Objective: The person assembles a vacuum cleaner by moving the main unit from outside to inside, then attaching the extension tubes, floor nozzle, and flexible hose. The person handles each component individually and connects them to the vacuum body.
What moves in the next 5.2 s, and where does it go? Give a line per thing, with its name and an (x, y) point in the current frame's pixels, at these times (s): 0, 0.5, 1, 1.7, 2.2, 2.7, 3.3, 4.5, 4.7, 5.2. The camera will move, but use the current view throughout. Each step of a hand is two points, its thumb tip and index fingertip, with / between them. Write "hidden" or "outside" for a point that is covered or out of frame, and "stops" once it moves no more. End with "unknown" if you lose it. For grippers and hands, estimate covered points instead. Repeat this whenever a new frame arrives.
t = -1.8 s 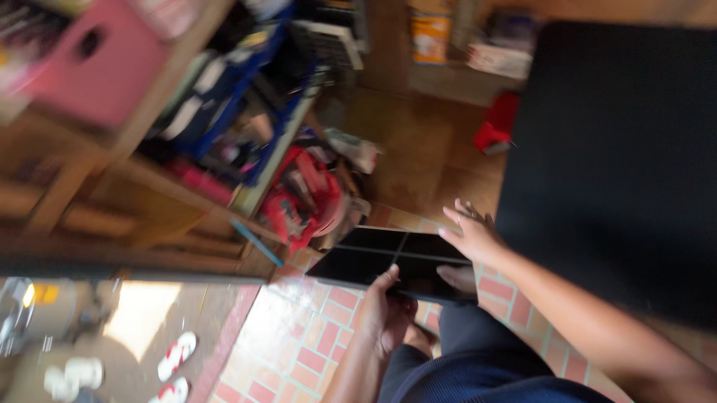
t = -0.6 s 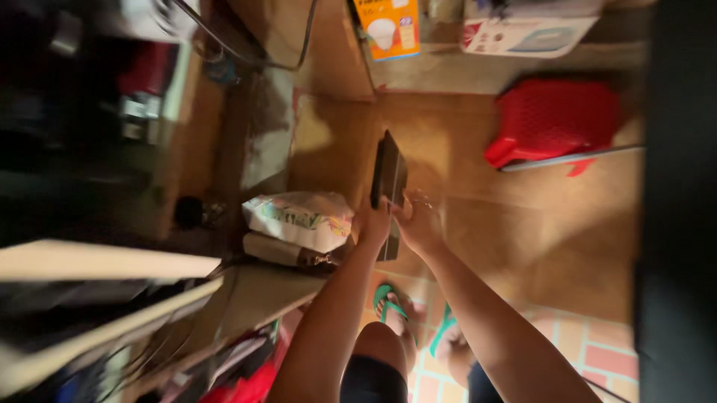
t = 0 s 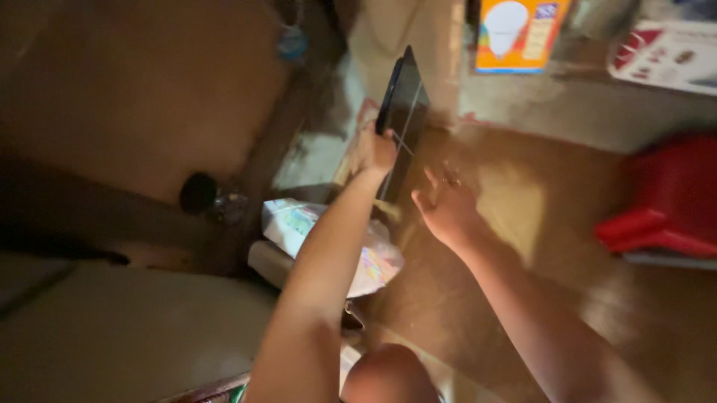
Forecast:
black flat monitor: (403, 118) (286, 87) (264, 99) (426, 171) (419, 159) (280, 106) (259, 97) (231, 96) (221, 92) (221, 92)
left hand: (392, 129)/(373, 115) (271, 83)/(257, 65) (244, 96)/(232, 86) (396, 145)/(405, 127) (399, 139)/(397, 141) (260, 91)/(251, 72) (231, 88)/(230, 77) (235, 128)/(210, 93) (301, 133)/(288, 105) (473, 220)/(478, 185)
right hand: (416, 194)/(430, 166) (369, 211)/(376, 180) (368, 212)/(374, 182) (460, 148)/(472, 133) (400, 185)/(407, 163) (390, 221)/(394, 197) (400, 220)/(404, 200) (398, 224)/(401, 206) (408, 223)/(412, 203) (487, 215)/(509, 186)

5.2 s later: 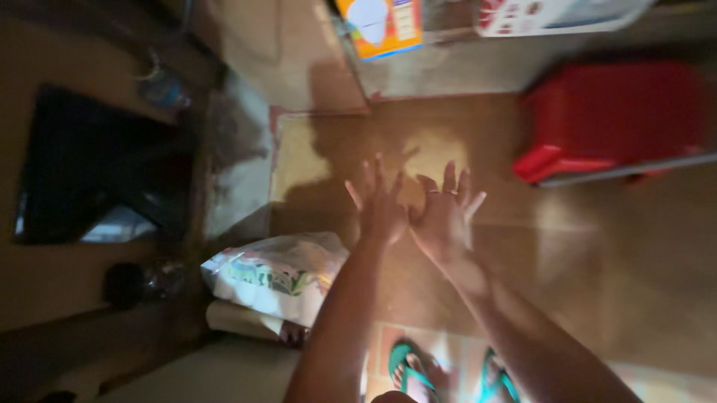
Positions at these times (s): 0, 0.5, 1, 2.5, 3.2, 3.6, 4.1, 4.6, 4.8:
left hand: (404, 210)/(399, 175) (483, 360)/(448, 293) outside unknown
right hand: (411, 209)/(422, 176) (460, 304)/(487, 261) outside unknown

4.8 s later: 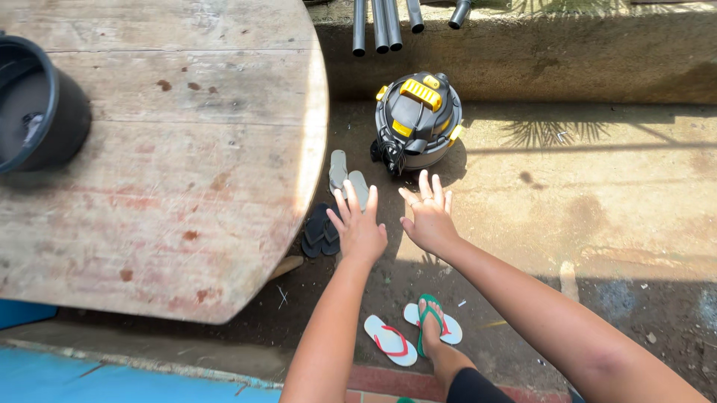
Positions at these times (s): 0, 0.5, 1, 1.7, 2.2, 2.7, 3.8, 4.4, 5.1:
black and yellow canister vacuum cleaner: (418, 121) (418, 121) (418, 121) (417, 174) (433, 277) (482, 389) outside outside outside
left hand: (383, 229)/(372, 187) (330, 148)/(322, 113) (328, 151)/(323, 113) (325, 151)/(318, 113) (416, 293)/(411, 290) outside outside outside outside
right hand: (402, 223)/(401, 190) (398, 133)/(396, 110) (412, 111)/(421, 80) (402, 170)/(410, 160) (423, 294)/(435, 284) outside outside outside outside

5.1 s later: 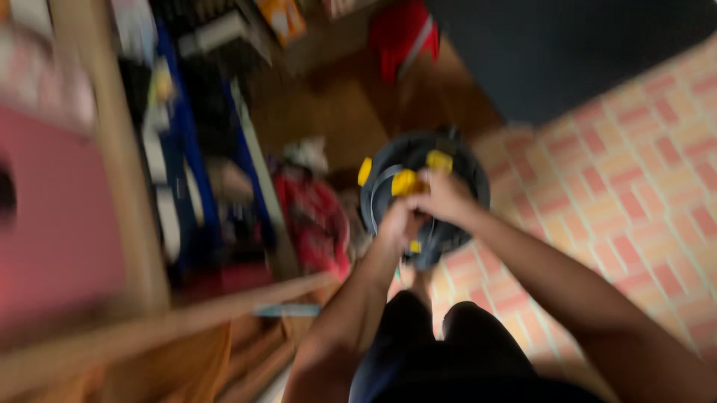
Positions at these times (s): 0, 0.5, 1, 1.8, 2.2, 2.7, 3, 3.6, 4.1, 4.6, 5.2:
black and yellow canister vacuum cleaner: (423, 196) (375, 97) (349, 69) (329, 53) (329, 48) (319, 45) (313, 46) (282, 54) (272, 62) (275, 67) (270, 83)
left hand: (423, 196)/(426, 183) (368, 92)/(371, 93) (341, 75)/(340, 76) (330, 54)/(314, 66) (341, 37)/(320, 37) (329, 32)/(319, 34) (315, 31)/(312, 35) (265, 50)/(263, 39) (256, 54)/(245, 51) (258, 56)/(249, 53) (256, 70)/(237, 66)
right hand: (409, 204)/(419, 178) (369, 101)/(365, 89) (350, 78)/(338, 63) (341, 63)/(337, 33) (352, 75)/(345, 43) (349, 74)/(348, 51) (352, 80)/(353, 60) (343, 85)/(343, 68) (326, 93)/(326, 78) (301, 85)/(297, 63) (306, 112)/(289, 97)

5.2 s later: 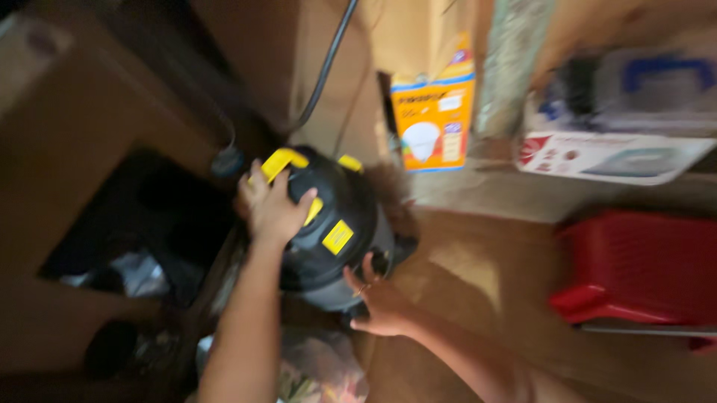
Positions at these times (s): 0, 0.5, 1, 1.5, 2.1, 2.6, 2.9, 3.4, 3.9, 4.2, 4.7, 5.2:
brown Samsung paper bag: (431, 34) (431, 34) outside (586, 208) (700, 226) (649, 235) stops
orange Firefly light bulb box: (434, 119) (434, 119) (434, 119) (434, 119) (434, 119) (434, 119) (433, 95) (467, 221) (532, 280) stops
left hand: (314, 194)/(285, 170) (325, 217)/(288, 164) (331, 217)/(294, 166) (332, 214)/(296, 164) (331, 213)/(296, 164) (335, 211)/(297, 165) (336, 212)/(298, 166) (334, 212)/(297, 163) (335, 213)/(299, 164) (334, 212)/(296, 163) (326, 212)/(283, 170) (330, 208)/(291, 166)
right hand: (355, 326)/(347, 268) (408, 3)/outside outside (712, 198)/outside outside (387, 100)/(430, 56) (394, 97)/(431, 48) (455, 212)/(464, 172) (538, 320)/(538, 273) (472, 305)/(472, 259) (347, 285)/(370, 244) (365, 286)/(387, 240)

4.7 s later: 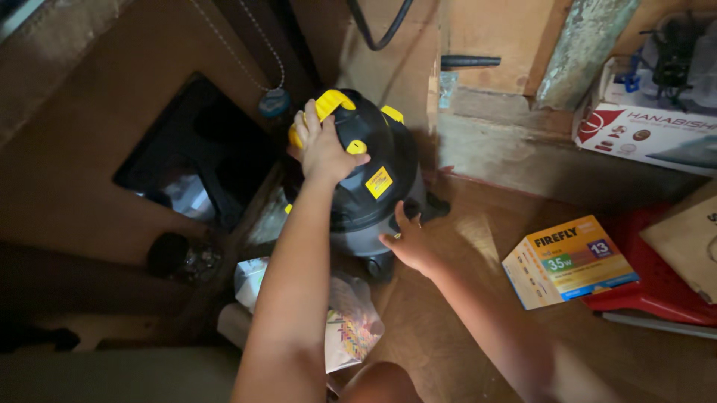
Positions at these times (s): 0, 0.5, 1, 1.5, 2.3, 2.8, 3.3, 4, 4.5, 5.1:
black and yellow canister vacuum cleaner: (361, 177) (364, 175) (362, 176) (356, 191) (356, 191) (356, 191) (356, 191) hidden hidden hidden
left hand: (368, 162)/(331, 115) (372, 159)/(340, 112) (368, 159)/(339, 112) (424, 217)/(406, 177) outside unknown
right hand: (377, 237)/(403, 202) (394, 241)/(421, 201) (394, 260)/(420, 221) (459, 233)/(480, 191) outside unknown

